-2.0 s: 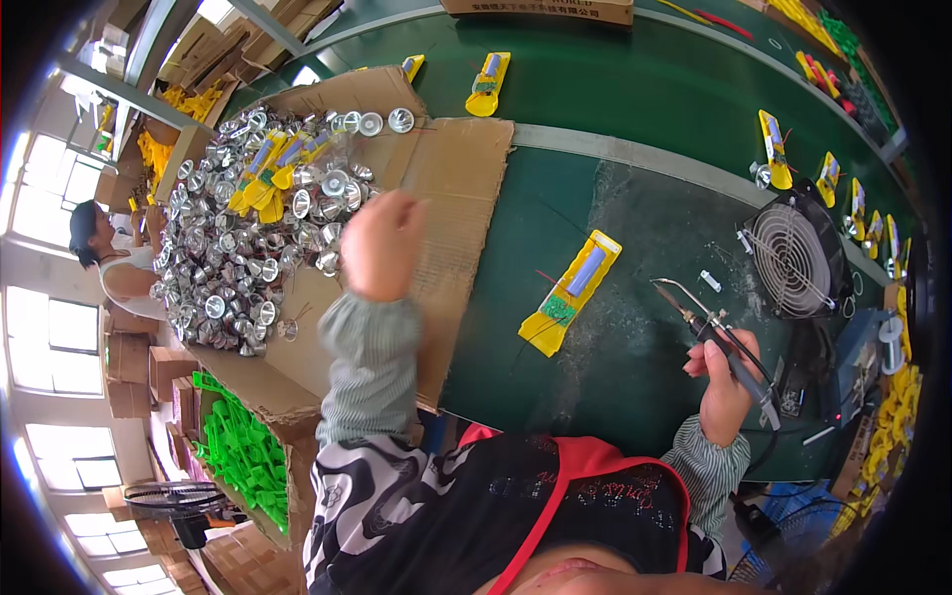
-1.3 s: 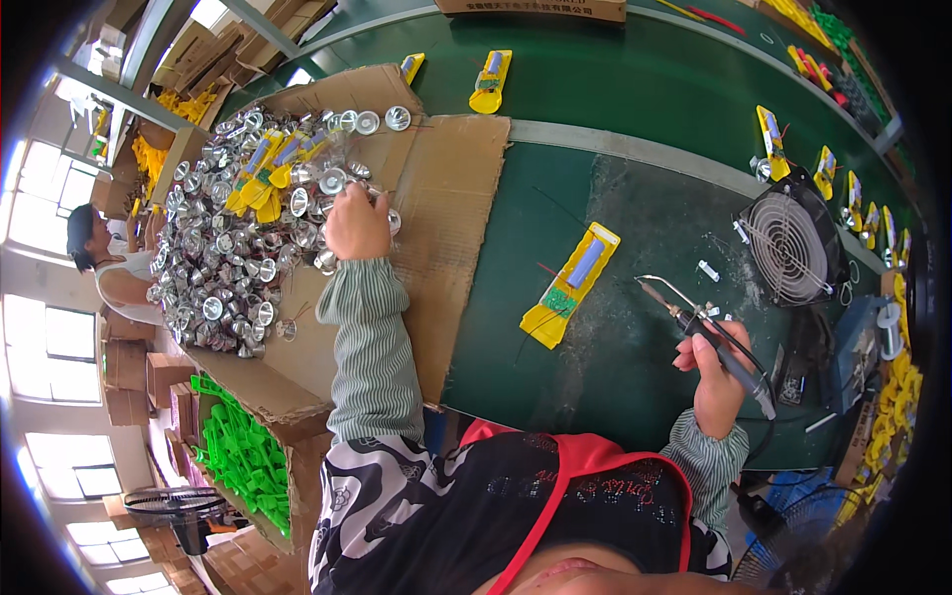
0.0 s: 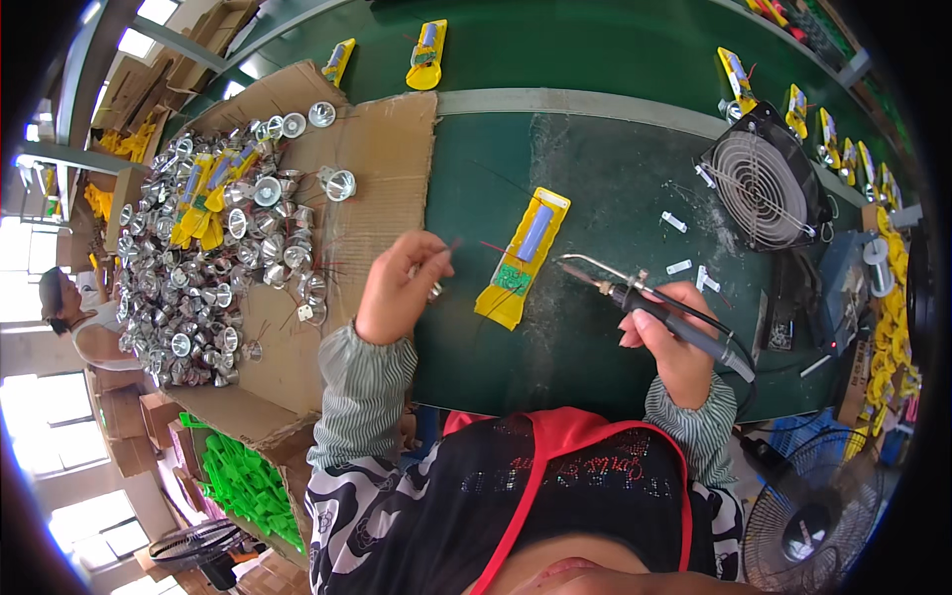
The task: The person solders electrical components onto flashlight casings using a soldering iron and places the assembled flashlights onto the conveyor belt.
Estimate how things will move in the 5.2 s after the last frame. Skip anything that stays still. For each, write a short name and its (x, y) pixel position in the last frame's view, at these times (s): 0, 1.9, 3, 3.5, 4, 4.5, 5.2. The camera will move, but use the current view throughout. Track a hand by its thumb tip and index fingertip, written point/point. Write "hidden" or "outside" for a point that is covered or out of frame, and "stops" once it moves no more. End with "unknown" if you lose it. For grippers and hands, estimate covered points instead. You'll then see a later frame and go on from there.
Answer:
soldering iron: (662, 315) (639, 320) (630, 314) (673, 307) (712, 293) (707, 289) (688, 306)
yellow flashlight casing: (524, 257) (524, 257) (524, 257) (530, 256) (663, 76) (705, 72) (705, 72)
yellow flashlight casing: (427, 54) (427, 54) (427, 54) (427, 54) (427, 54) (488, 46) (515, 242)
silver reflector with wires: (434, 289) hidden hidden hidden (646, 129) (702, 106) (702, 106)
left hand: (443, 260)/(441, 257) (499, 297)/(489, 296) (493, 292)/(483, 294) (506, 320)/(493, 293) (635, 124)/(626, 88) (494, 83)/(482, 35) (350, 275)/(347, 249)
right hand: (639, 315)/(645, 300) (605, 320)/(611, 304) (596, 313)/(600, 298) (641, 297)/(646, 287) (691, 284)/(695, 273) (682, 279)/(686, 269) (664, 296)/(669, 286)

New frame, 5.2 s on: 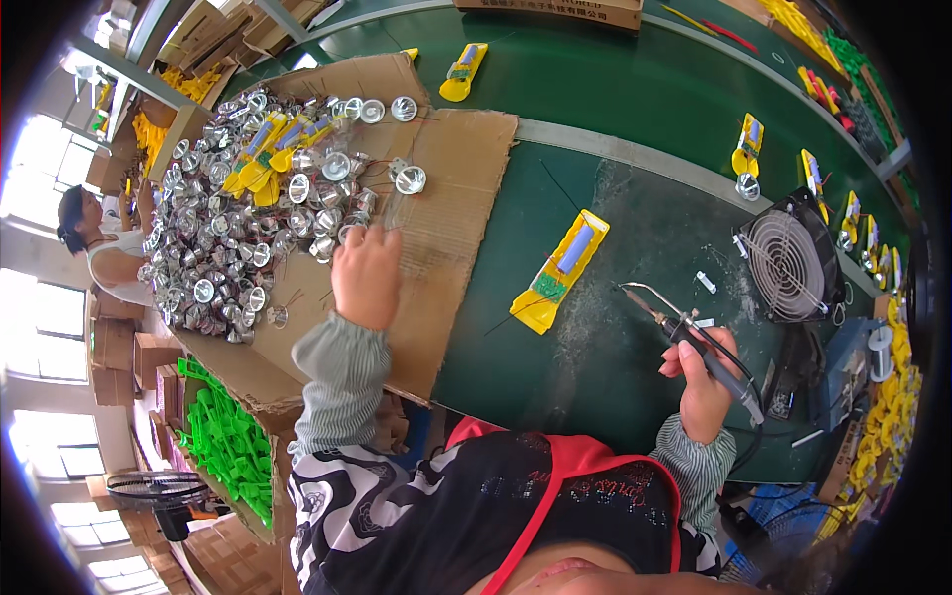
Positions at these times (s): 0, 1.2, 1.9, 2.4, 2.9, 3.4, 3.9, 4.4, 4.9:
soldering iron: (705, 357) (653, 346) (647, 340) (662, 347) (662, 349) (657, 345) (645, 339) (635, 336) (652, 333)
left hand: (397, 267)/(400, 242) (525, 306)/(522, 299) (525, 309)/(521, 304) (523, 309)/(519, 302) (511, 319)/(511, 305) (511, 291)/(514, 279) (522, 294)/(518, 288) stops
right hand: (686, 344)/(691, 336) (624, 343)/(630, 330) (615, 337)/(621, 325) (634, 342)/(639, 330) (632, 342)/(639, 332) (626, 340)/(633, 327) (614, 333)/(620, 320) (606, 330)/(611, 318) (622, 328)/(627, 316)

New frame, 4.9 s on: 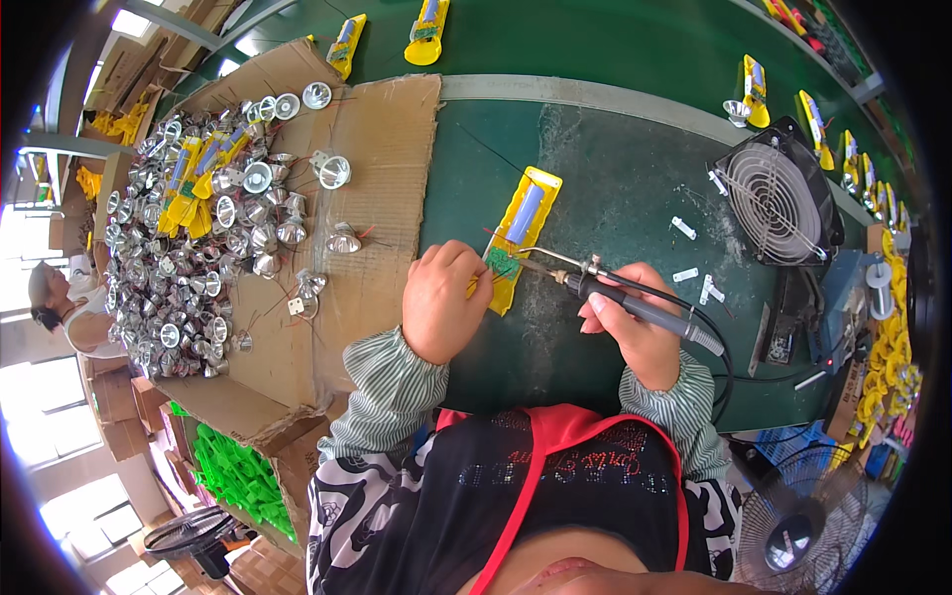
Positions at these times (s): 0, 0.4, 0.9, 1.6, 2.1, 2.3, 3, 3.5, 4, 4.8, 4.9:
soldering iron: (631, 305) (673, 303) (722, 281) (721, 288) (712, 297) (705, 304) (689, 320) (663, 317) (630, 302) (653, 304) (649, 309)
yellow flashlight casing: (518, 238) (525, 244) (640, 123) (757, 103) stops
yellow flashlight casing: (427, 30) (427, 30) (427, 30) (443, 26) (517, 205) (521, 225) stops
left hand: (483, 276)/(477, 275) (499, 297)/(489, 285) (623, 171)/(616, 138) (469, 59)/(466, 51) (503, 270)/(522, 242) (492, 282)/(497, 252) (369, 158)/(359, 155) (475, 255)/(471, 249) (492, 268)/(486, 265) (493, 267)/(487, 264) (486, 269)/(480, 266)
right hand: (596, 303)/(601, 288) (648, 296)/(654, 287) (710, 278)/(711, 268) (704, 277)/(704, 266) (694, 287)/(699, 279) (687, 292)/(693, 283) (667, 306)/(671, 296) (633, 311)/(639, 299) (591, 298)/(594, 283) (612, 295)/(616, 279) (608, 301)/(612, 282)

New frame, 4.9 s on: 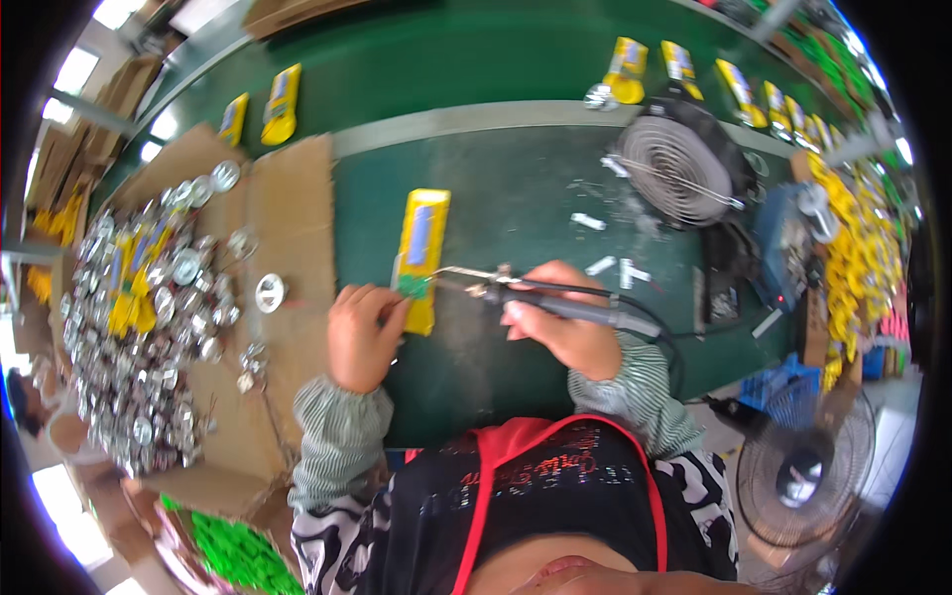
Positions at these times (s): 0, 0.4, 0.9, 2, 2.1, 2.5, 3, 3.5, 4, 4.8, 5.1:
soldering iron: (562, 306) (573, 311) (553, 306) (554, 295) (555, 297) (546, 287) (608, 282) (638, 259) (630, 258) (606, 290) (585, 312)
yellow flashlight casing: (419, 260) (419, 260) (419, 260) (419, 260) (419, 260) (443, 268) (486, 193) (585, 57) stops
yellow flashlight casing: (281, 104) (281, 104) (281, 104) (281, 104) (281, 104) (281, 104) (281, 104) (281, 104) (378, 127) (437, 282) (437, 282)
silver reflector with wires: hidden (399, 351) hidden hidden hidden hidden hidden (561, 91) stops
left hand: (402, 307)/(396, 306) (385, 325)/(376, 308) (393, 299)/(388, 296) (406, 301)/(399, 300) (397, 303)/(391, 303) (404, 315)/(385, 295) (449, 263)/(428, 228) (395, 72)/(387, 43) (380, 164)/(380, 126) (308, 315)/(304, 301) (374, 315)/(368, 309)
right hand: (518, 309)/(518, 290) (527, 311)/(526, 297) (514, 311)/(517, 297) (506, 295)/(506, 281) (499, 297)/(500, 284) (507, 289)/(507, 281) (569, 274)/(567, 259) (614, 250)/(618, 241) (604, 251)/(608, 238) (574, 286)/(578, 269) (550, 313)/(554, 295)

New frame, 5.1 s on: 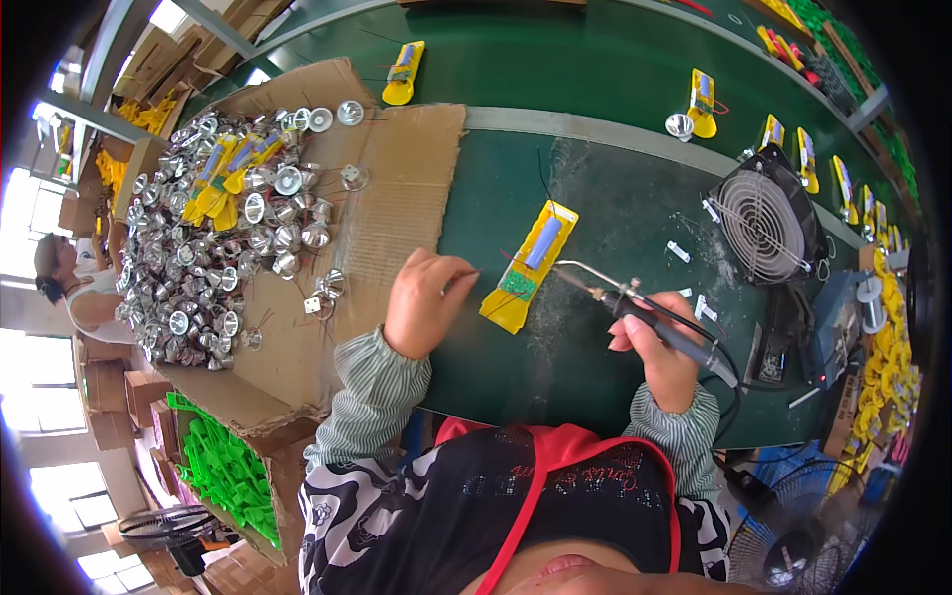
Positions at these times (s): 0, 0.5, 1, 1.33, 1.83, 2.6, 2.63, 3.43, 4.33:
soldering iron: (662, 327) (627, 330) (626, 327) (638, 326) (644, 326) (622, 326) (622, 326) (633, 329) (664, 318)
left hand: (468, 278)/(465, 271) (506, 300)/(500, 297) (506, 301)/(498, 297) (507, 300)/(497, 297) (483, 307)/(482, 295) (501, 300)/(495, 295) (501, 300)/(495, 295) (499, 301)/(495, 295) (500, 312)/(491, 300)
right hand: (632, 320)/(638, 306) (594, 330)/(598, 315) (594, 326)/(597, 314) (607, 322)/(611, 312) (612, 320)/(617, 311) (587, 322)/(593, 311) (587, 322)/(592, 311) (595, 323)/(602, 310) (634, 309)/(638, 298)

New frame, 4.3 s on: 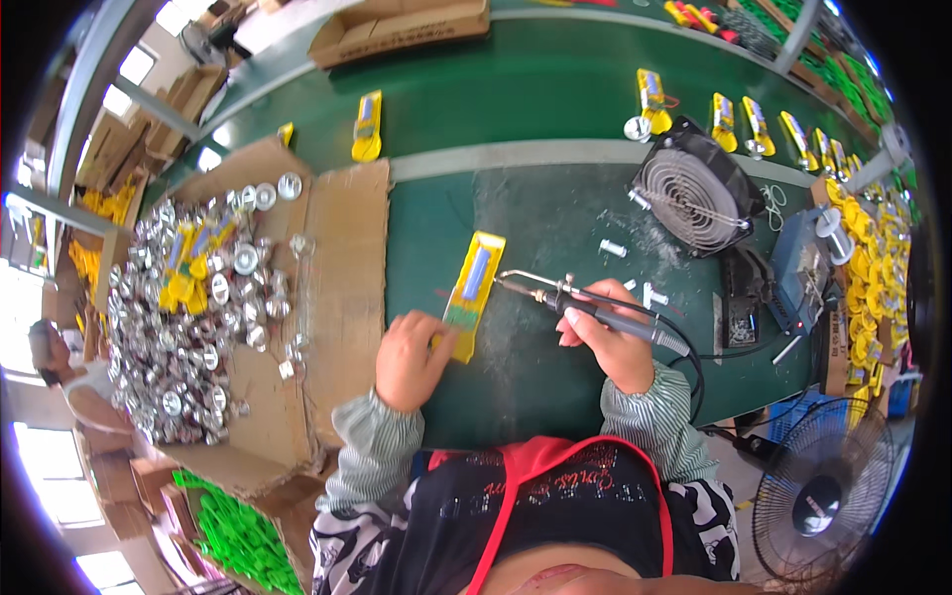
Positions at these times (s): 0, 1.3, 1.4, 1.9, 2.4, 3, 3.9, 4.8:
soldering iron: (604, 315) (631, 295) (639, 299) (643, 300) (628, 321) (586, 331) (591, 323) (592, 325)
yellow flashlight casing: (472, 296) (646, 89) stops
yellow flashlight casing: (366, 125) (393, 126) (418, 142) (485, 280) stops
left hand: (452, 346)/(441, 336) (381, 160)/(376, 118) (407, 191)/(413, 149) (384, 304)/(381, 282) (372, 275)/(367, 274) (460, 313)/(455, 310) (460, 317)/(458, 313) (411, 379)/(420, 360)
right hand: (571, 314)/(574, 303) (605, 291)/(610, 279) (611, 292)/(616, 281) (619, 294)/(624, 282) (597, 318)/(601, 304) (547, 334)/(551, 319) (555, 326)/(559, 312) unknown

